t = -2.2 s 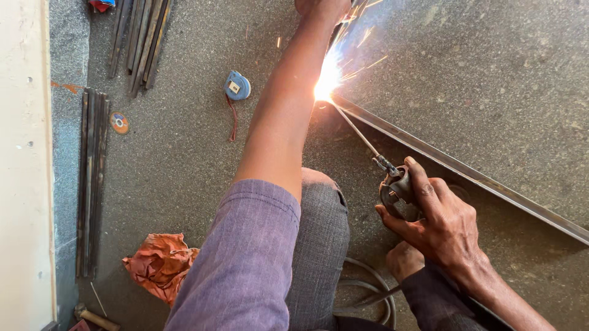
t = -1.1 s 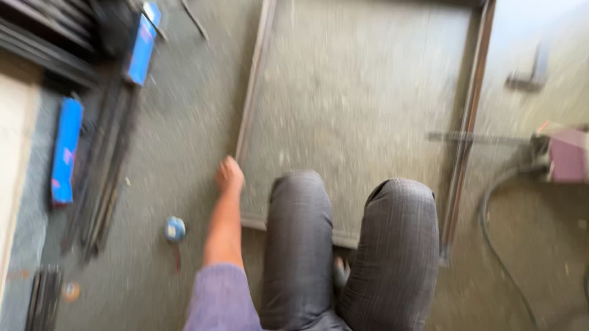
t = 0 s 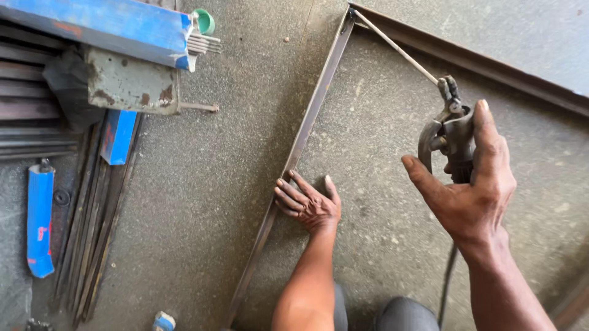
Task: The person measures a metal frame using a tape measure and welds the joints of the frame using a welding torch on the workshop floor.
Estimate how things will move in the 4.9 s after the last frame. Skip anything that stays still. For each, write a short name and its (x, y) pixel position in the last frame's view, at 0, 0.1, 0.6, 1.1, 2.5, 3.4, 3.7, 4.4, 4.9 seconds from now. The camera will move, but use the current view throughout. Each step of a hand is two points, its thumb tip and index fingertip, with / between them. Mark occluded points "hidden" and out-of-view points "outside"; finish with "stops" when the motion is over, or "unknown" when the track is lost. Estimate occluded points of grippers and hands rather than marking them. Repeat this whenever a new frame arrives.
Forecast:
welding electrode holder with rod: (457, 136) (450, 137) (438, 143) (434, 141) (433, 139) (517, 166) outside outside outside
right hand: (409, 160)/(484, 108) (408, 159)/(480, 111) (394, 163)/(460, 115) (392, 162)/(459, 113) (391, 163)/(454, 109) (462, 174)/(571, 147) outside outside outside

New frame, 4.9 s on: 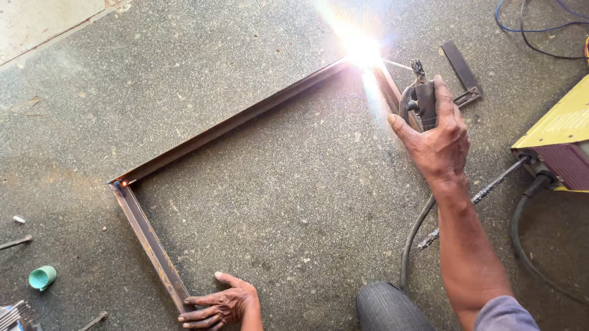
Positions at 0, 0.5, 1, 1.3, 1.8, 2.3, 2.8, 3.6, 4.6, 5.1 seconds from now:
welding electrode holder with rod: (424, 102) (424, 101) (422, 102) (420, 100) (430, 100) (418, 102) (418, 102) (418, 102) outside outside
left hand: (216, 274)/(185, 303) (217, 274)/(185, 304) (216, 273)/(186, 304) (217, 273)/(185, 304) (216, 271)/(184, 302) (216, 272)/(184, 303) (217, 273)/(184, 304) (217, 273)/(182, 304) (235, 299)/(186, 314) outside
right hand: (389, 120)/(441, 80) (388, 121)/(441, 79) (386, 120)/(439, 79) (388, 121)/(437, 77) (395, 117)/(448, 78) (383, 122)/(433, 79) (384, 121)/(433, 79) (384, 121)/(434, 78) outside outside

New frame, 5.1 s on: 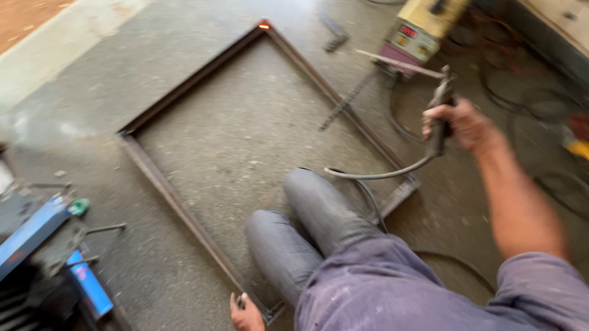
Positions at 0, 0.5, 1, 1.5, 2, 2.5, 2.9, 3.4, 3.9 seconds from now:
welding electrode holder with rod: (442, 109) (452, 194) (460, 257) (460, 248) (467, 243) (474, 245) stops
dark ribbed steel rod: (349, 98) (349, 98) (349, 98) (349, 98) (349, 98) (349, 98) (354, 95) (355, 93) (401, 133)
left hand: (243, 284)/(231, 285) (293, 285)/(289, 282) (292, 286)/(285, 272) (292, 307)/(285, 292) (285, 303)/(279, 287) (276, 287)/(269, 275) (286, 288)/(277, 280) (287, 287)/(278, 283) (281, 282)/(284, 284)

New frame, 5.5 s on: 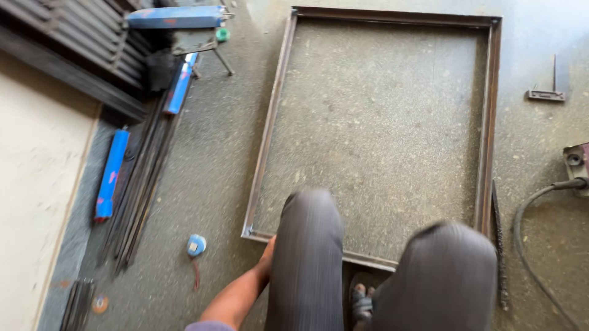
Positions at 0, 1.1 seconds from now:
left hand: (297, 242)/(300, 235) (360, 314)/(340, 280)
right hand: (407, 274)/(404, 263) (391, 314)/(395, 281)

